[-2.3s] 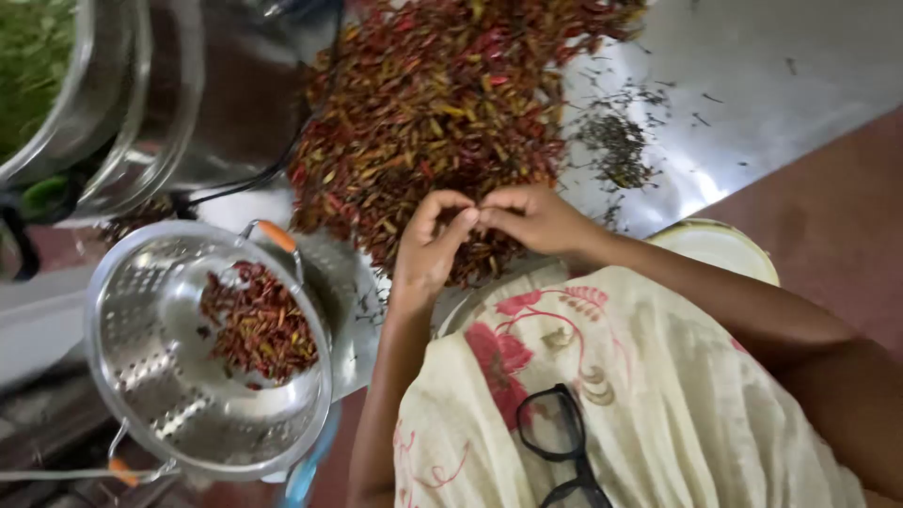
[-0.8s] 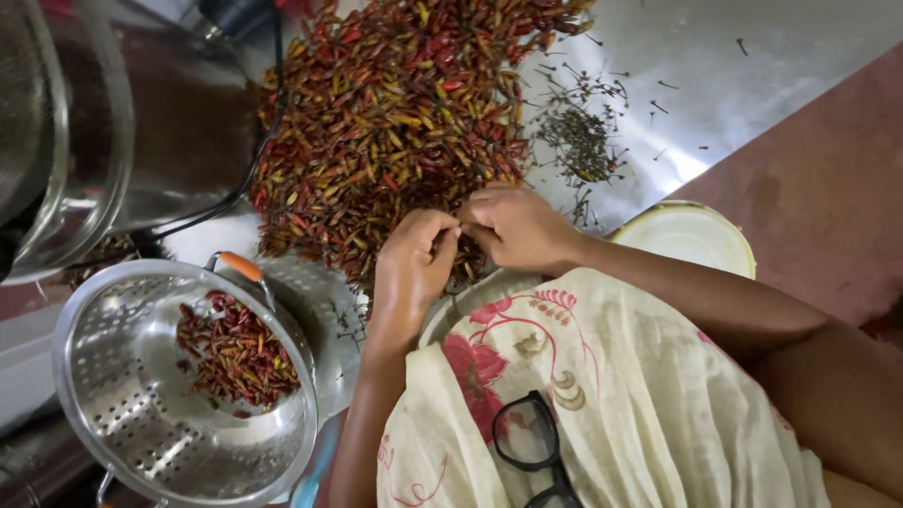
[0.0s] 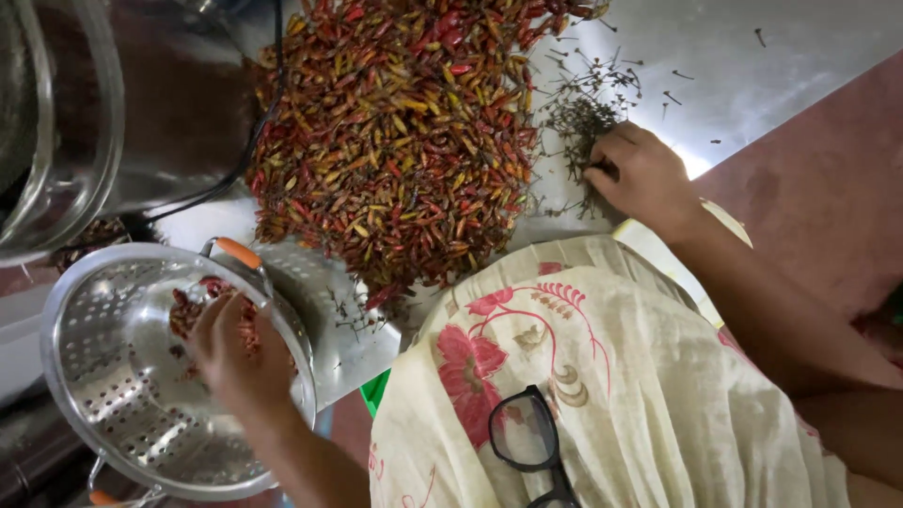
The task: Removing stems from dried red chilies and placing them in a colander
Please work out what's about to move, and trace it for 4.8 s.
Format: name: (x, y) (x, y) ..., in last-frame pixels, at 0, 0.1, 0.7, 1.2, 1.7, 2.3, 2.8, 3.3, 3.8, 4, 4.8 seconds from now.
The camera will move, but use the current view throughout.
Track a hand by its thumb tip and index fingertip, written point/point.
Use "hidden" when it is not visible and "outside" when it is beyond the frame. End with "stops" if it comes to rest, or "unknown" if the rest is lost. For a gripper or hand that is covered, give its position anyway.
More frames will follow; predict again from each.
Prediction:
left hand: (263, 306)/(242, 294) (296, 284)/(282, 274) (534, 205)/(535, 182) (485, 195)/(491, 185) (387, 231)/(383, 219) (248, 329)/(199, 319) (420, 266)/(382, 235) (356, 258)/(337, 225) (376, 204)/(365, 194) (383, 194)/(380, 190) (367, 178)/(366, 185)
right hand: (592, 171)/(596, 156) (578, 170)/(587, 157) (537, 206)/(533, 200) (441, 250)/(435, 241) (384, 392)/(403, 361) (532, 191)/(523, 169) (454, 238)/(397, 214) (488, 160)/(480, 150) (469, 180)/(463, 174) (471, 181)/(467, 177) (379, 183)/(384, 180)

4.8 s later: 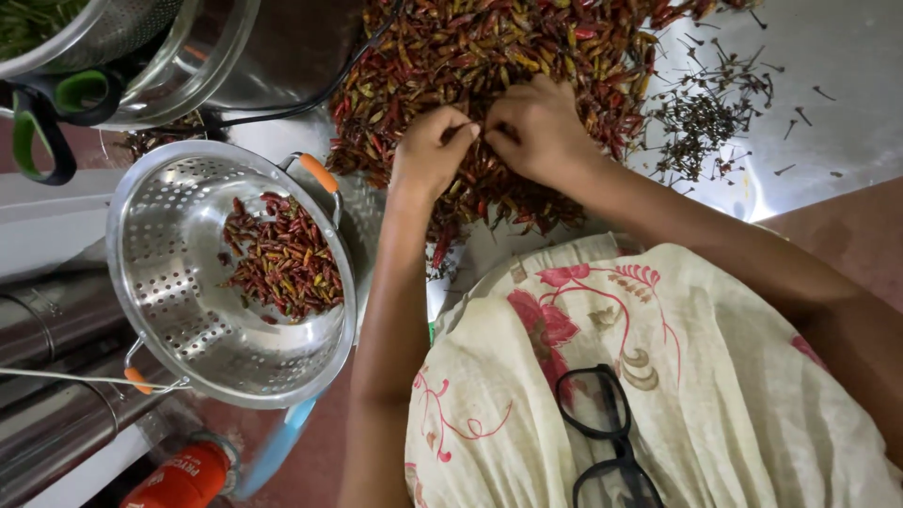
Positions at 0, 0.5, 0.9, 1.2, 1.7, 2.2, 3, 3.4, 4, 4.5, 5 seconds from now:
small handful of dried chilies: (478, 130) (502, 160) (505, 177) (501, 178) (494, 188) (504, 193) (517, 201) (555, 213) (551, 178) (555, 182) (560, 187)
left hand: (474, 128)/(469, 136) (504, 146)/(506, 150) (505, 146)/(509, 150) (462, 156)/(499, 139) (482, 193)/(494, 167) (495, 201)/(501, 181) (513, 199)/(514, 190) (561, 227)/(560, 219) (484, 147)/(550, 150) (473, 148)/(551, 151) (549, 182)/(551, 169)
right hand: (488, 137)/(493, 134) (505, 165)/(496, 168) (518, 185)/(495, 183) (522, 170)/(499, 164) (512, 194)/(497, 166) (530, 170)/(499, 172) (529, 190)/(524, 188) (584, 219)/(558, 224) (590, 181)/(589, 176) (545, 206)/(535, 209) (567, 168)/(565, 160)

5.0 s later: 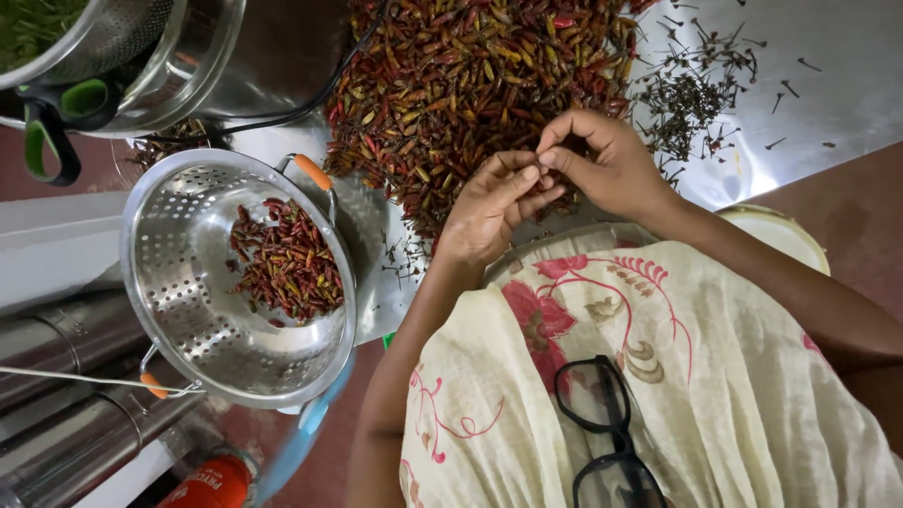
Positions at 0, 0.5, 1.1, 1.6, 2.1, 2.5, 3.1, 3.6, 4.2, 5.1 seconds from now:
small handful of dried chilies: (542, 172) (556, 193) (557, 196) (496, 163) (465, 142) (484, 157) (477, 154) (530, 196) hidden hidden
left hand: (531, 169)/(534, 156) (547, 194)/(548, 182) (546, 196)/(550, 185) (417, 140)/(507, 125) (374, 127)/(483, 90) (397, 145)/(489, 109) (412, 137)/(484, 109) (526, 187)/(525, 183) (324, 241)/(320, 243) (518, 232)/(500, 197)
right hand: (545, 151)/(542, 144) (552, 174)/(548, 177) (578, 157)/(568, 156) (594, 143)/(577, 123) (523, 180)/(544, 203) (492, 199)/(507, 168) (503, 172)/(506, 153) (541, 182)/(540, 175) (649, 104)/(647, 99) (538, 207)/(516, 177)

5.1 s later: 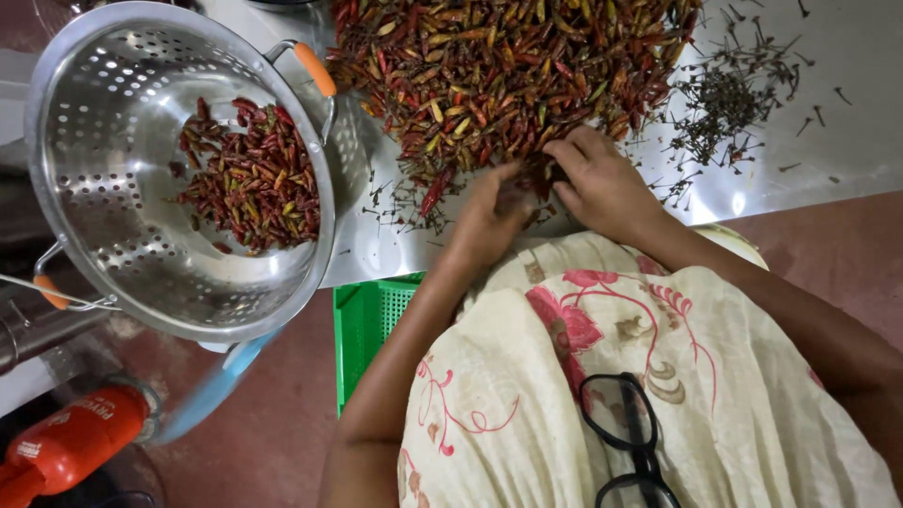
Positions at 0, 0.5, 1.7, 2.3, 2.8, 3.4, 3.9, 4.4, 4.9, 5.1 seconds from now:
handful of red and yellow chilies: (528, 183) (518, 147) (540, 126) (548, 125) (547, 134) (556, 98) (533, 108) (557, 136) (570, 137) (569, 142)
left hand: (528, 206)/(516, 164) (484, 129)/(525, 109) (448, 82)/(562, 77) (446, 79)/(573, 71) (444, 81)/(570, 79) (435, 67)/(572, 58) (412, 75)/(551, 63) (484, 82)/(589, 95) (563, 133)/(576, 117) (563, 132)/(575, 121)
right hand: (555, 184)/(542, 146) (579, 134)/(572, 100) (549, 131)/(547, 101) (566, 120)/(560, 100) (547, 136)/(552, 129) (502, 195)/(513, 181) (644, 87)/(647, 57) (604, 100)/(593, 83) (574, 125)/(585, 112) (576, 124)/(583, 114)

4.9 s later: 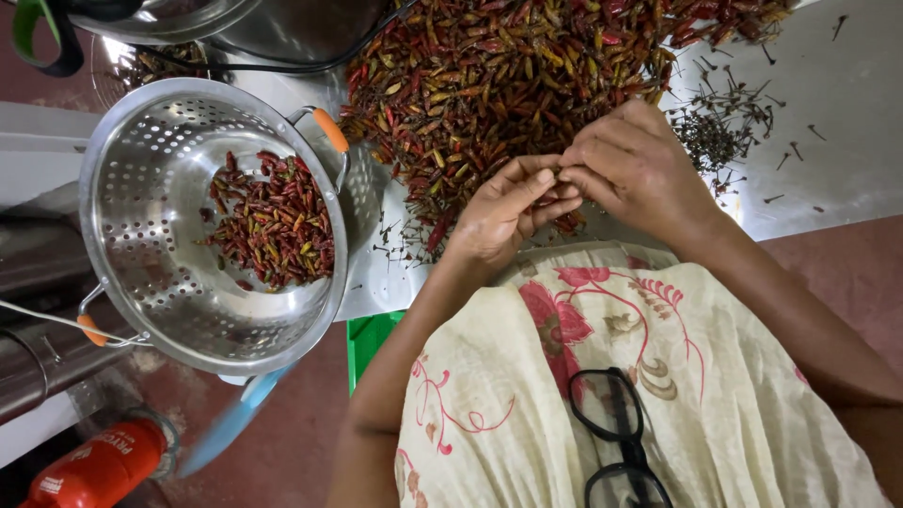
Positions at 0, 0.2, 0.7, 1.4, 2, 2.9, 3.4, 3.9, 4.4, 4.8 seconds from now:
handful of red and yellow chilies: (556, 183) (556, 187) (559, 197) (544, 186) (538, 187) (537, 173) (536, 175) (539, 188) (557, 189) (549, 206)
left hand: (549, 180)/(561, 165) (551, 177)/(562, 167) (559, 184)/(567, 187) (523, 157)/(563, 151) (530, 168)/(545, 154) (469, 137)/(559, 136) (462, 133)/(563, 139) (519, 148)/(571, 156) (555, 178)/(564, 176) (549, 186)/(556, 184)
right hand: (558, 173)/(567, 163) (560, 172)/(565, 164) (568, 182)/(576, 181) (597, 164)/(579, 159) (570, 175)/(566, 175) (654, 136)/(663, 109) (547, 210)/(539, 196) (568, 174)/(565, 167) (563, 165)/(561, 167) (578, 171)/(571, 169)

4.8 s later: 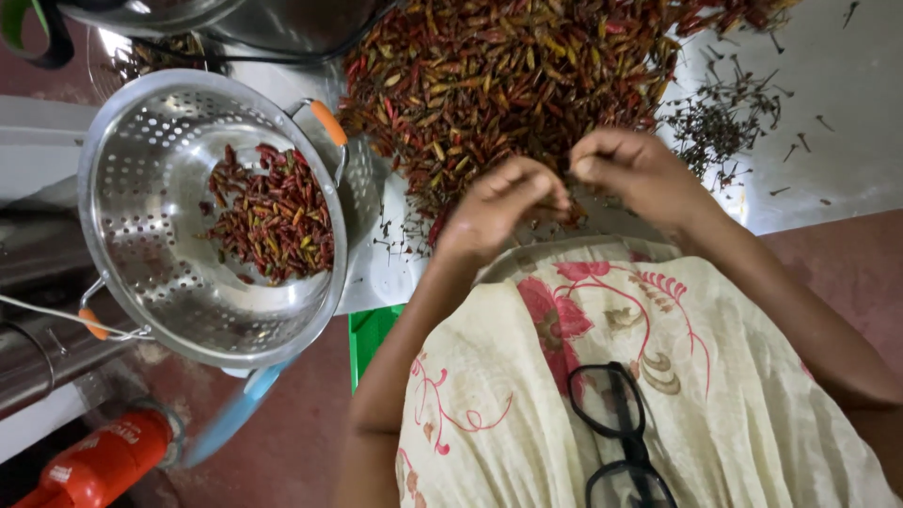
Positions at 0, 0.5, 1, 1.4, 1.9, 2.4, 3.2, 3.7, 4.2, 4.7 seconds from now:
handful of red and yellow chilies: (547, 202) (288, 233) (477, 235) (522, 238) (532, 231) (513, 210) (533, 187) (523, 201) hidden hidden
left hand: (548, 182)/(555, 180) (243, 231)/(276, 211) (460, 192)/(489, 216) (467, 185)/(561, 179) (464, 175)/(557, 169) (497, 161)/(553, 166) (519, 168)/(540, 166) (563, 214)/(557, 202) (407, 219)/(402, 202) (408, 241)/(404, 230)
right hand: (576, 166)/(570, 164) (724, 135)/(709, 118) (555, 219)/(545, 217) (613, 199)/(600, 182) (562, 227)/(551, 212) (536, 203)/(537, 194) (553, 173)/(564, 165) (568, 203)/(557, 199) (699, 114)/(681, 127) (646, 185)/(641, 167)

